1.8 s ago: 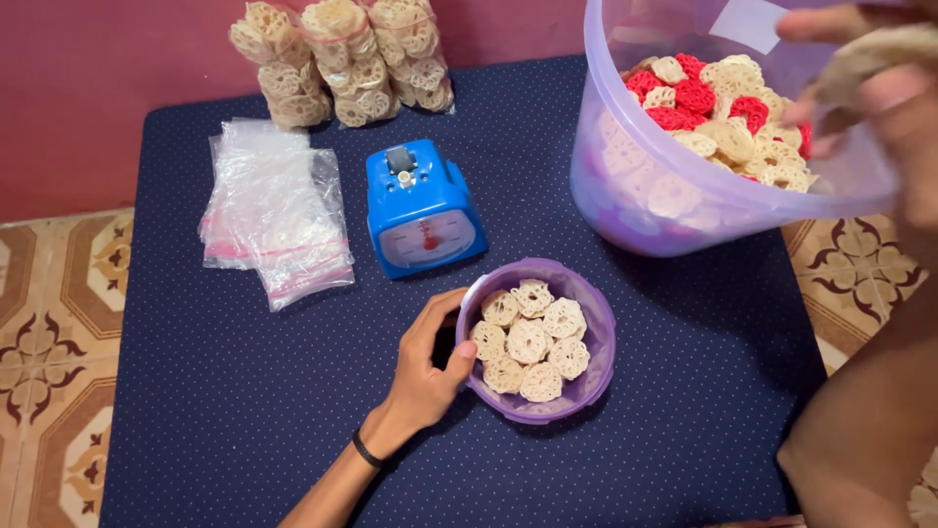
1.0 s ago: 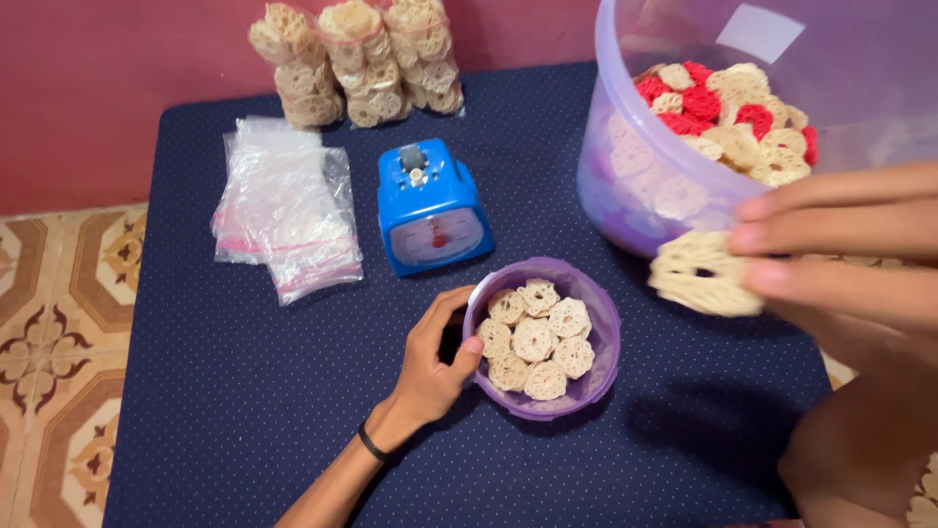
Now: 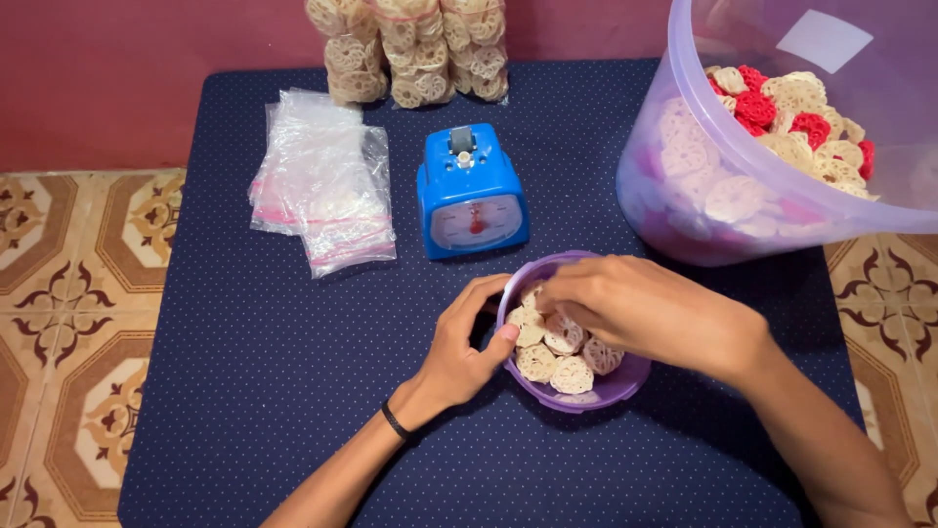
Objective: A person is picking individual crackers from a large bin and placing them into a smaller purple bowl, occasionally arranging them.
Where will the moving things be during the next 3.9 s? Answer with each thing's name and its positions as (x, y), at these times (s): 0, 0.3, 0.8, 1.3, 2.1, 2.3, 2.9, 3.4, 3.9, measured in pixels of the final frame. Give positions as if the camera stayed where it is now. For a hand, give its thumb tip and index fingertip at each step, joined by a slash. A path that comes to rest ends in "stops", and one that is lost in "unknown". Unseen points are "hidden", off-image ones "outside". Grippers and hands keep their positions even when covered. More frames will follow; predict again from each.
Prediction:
round beige lattice cracker: (539, 304) (523, 323) stops
round beige lattice cracker: hidden hidden hidden hidden (851, 121) (895, 97) outside (611, 295) (598, 326)
right hand: (558, 311)/(550, 319) (582, 337)/(545, 347) (855, 116)/(827, 125) (820, 135)/(797, 127) (794, 161)/(771, 134) (797, 135)/(830, 83) outside (602, 327)/(592, 283) (614, 332)/(596, 313)

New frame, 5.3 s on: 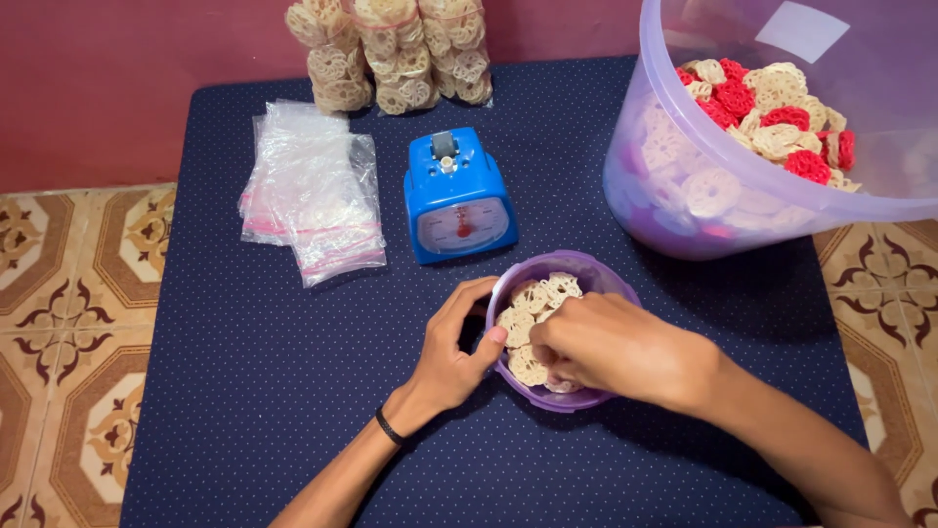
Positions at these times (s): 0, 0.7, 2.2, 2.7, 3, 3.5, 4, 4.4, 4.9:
round cream lattice cracker: hidden hidden hidden (792, 148) (881, 129) (911, 113) outside outside outside
right hand: (558, 375)/(560, 365) (557, 348)/(560, 336) (695, 174)/(664, 185) (781, 174)/(714, 164) (801, 170)/(799, 143) (802, 132)/(858, 124) (831, 115)/(889, 26) (871, 84)/(893, 26) (852, 77)/(902, 2)

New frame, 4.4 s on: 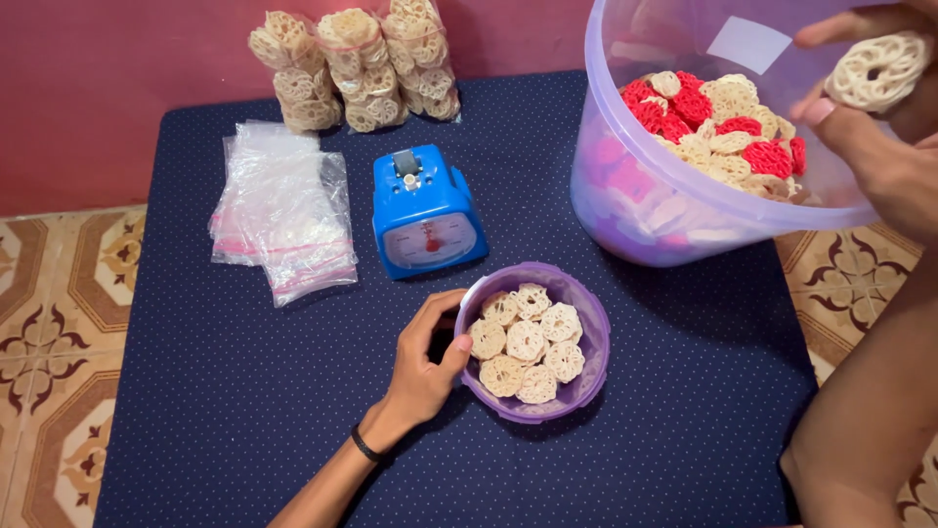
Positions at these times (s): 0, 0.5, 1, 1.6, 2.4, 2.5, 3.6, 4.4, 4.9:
round cream lattice cracker: (878, 72) (878, 67) (779, 297) (535, 373) (542, 364) (539, 379) stops
right hand: (814, 92)/(829, 38) (796, 85)/(836, 15) (778, 333)/(700, 297) (547, 382)/(527, 386) (553, 380)/(557, 367) (554, 396)/(559, 381) (535, 371)/(535, 365) (539, 376)/(541, 368) (567, 365)/(559, 341)

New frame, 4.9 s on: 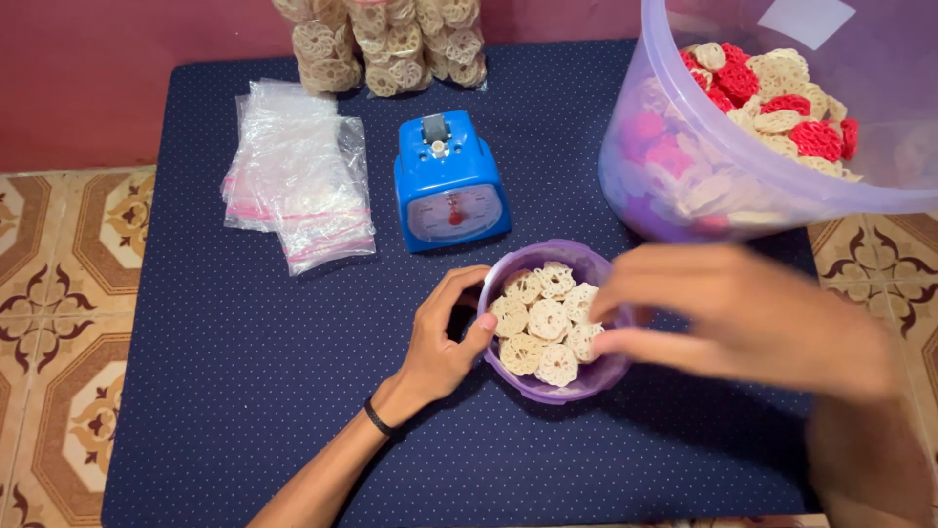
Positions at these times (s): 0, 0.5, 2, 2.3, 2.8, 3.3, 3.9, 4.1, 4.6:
round beige cracker with center hole: hidden hidden hidden (782, 135) (775, 143) (856, 75) (889, 66) (891, 68) outside
right hand: (602, 356)/(592, 330) (818, 62)/(797, 50) (750, 177)/(717, 176) (774, 172)/(745, 174) (766, 180)/(722, 165) (837, 79)/(853, 102) (880, 36)/(854, 93) (883, 42)/(851, 94) outside/(915, 51)

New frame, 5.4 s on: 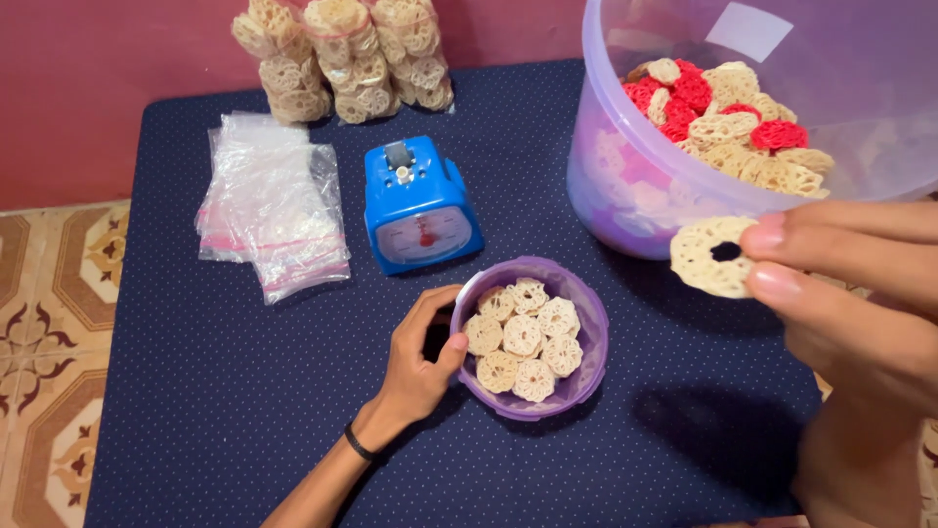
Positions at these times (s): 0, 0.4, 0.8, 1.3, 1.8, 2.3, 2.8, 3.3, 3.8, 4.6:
round beige cracker with center hole: (720, 257) (548, 314) (511, 298) (501, 300) stops
right hand: (786, 310)/(765, 280) (553, 311)/(556, 304) (526, 314)/(539, 314) (536, 309)/(533, 315) (541, 317)/(507, 311) (552, 322)/(506, 313) (816, 105)/(745, 82) (711, 69)/(704, 57) (674, 106)/(673, 88) (708, 149)/(690, 184)

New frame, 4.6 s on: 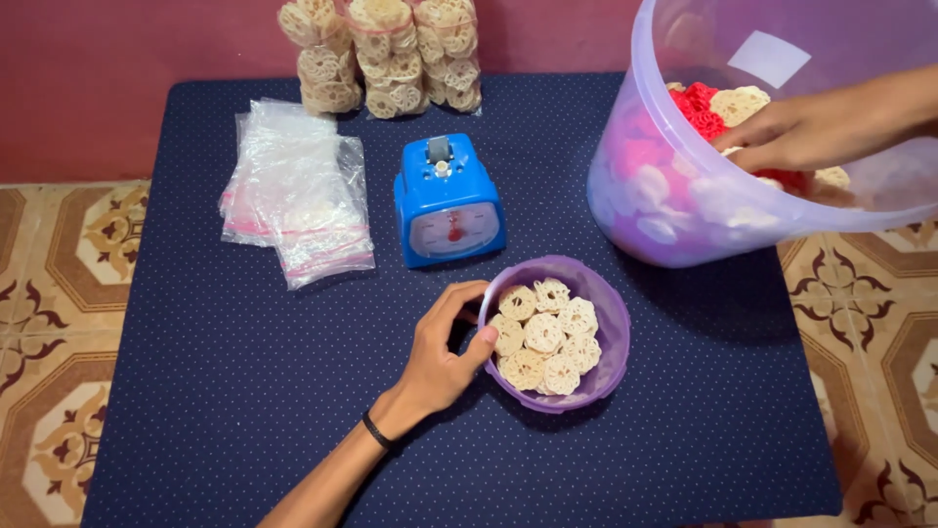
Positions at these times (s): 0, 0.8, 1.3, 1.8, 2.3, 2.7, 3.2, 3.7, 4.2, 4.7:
handful of cream lattice crackers: hidden (802, 168) (792, 168) (792, 163) (801, 157) (786, 156) (788, 164) (774, 153) (798, 126) (810, 133)
right hand: (724, 167)/(704, 199) (770, 187)/(742, 188) (788, 196)/(742, 185) (786, 195)/(746, 181) (775, 181)/(747, 172) (775, 194)/(730, 165) (774, 188)/(733, 180) (787, 126)/(731, 151) (820, 78)/(752, 102) (797, 98)/(745, 117)

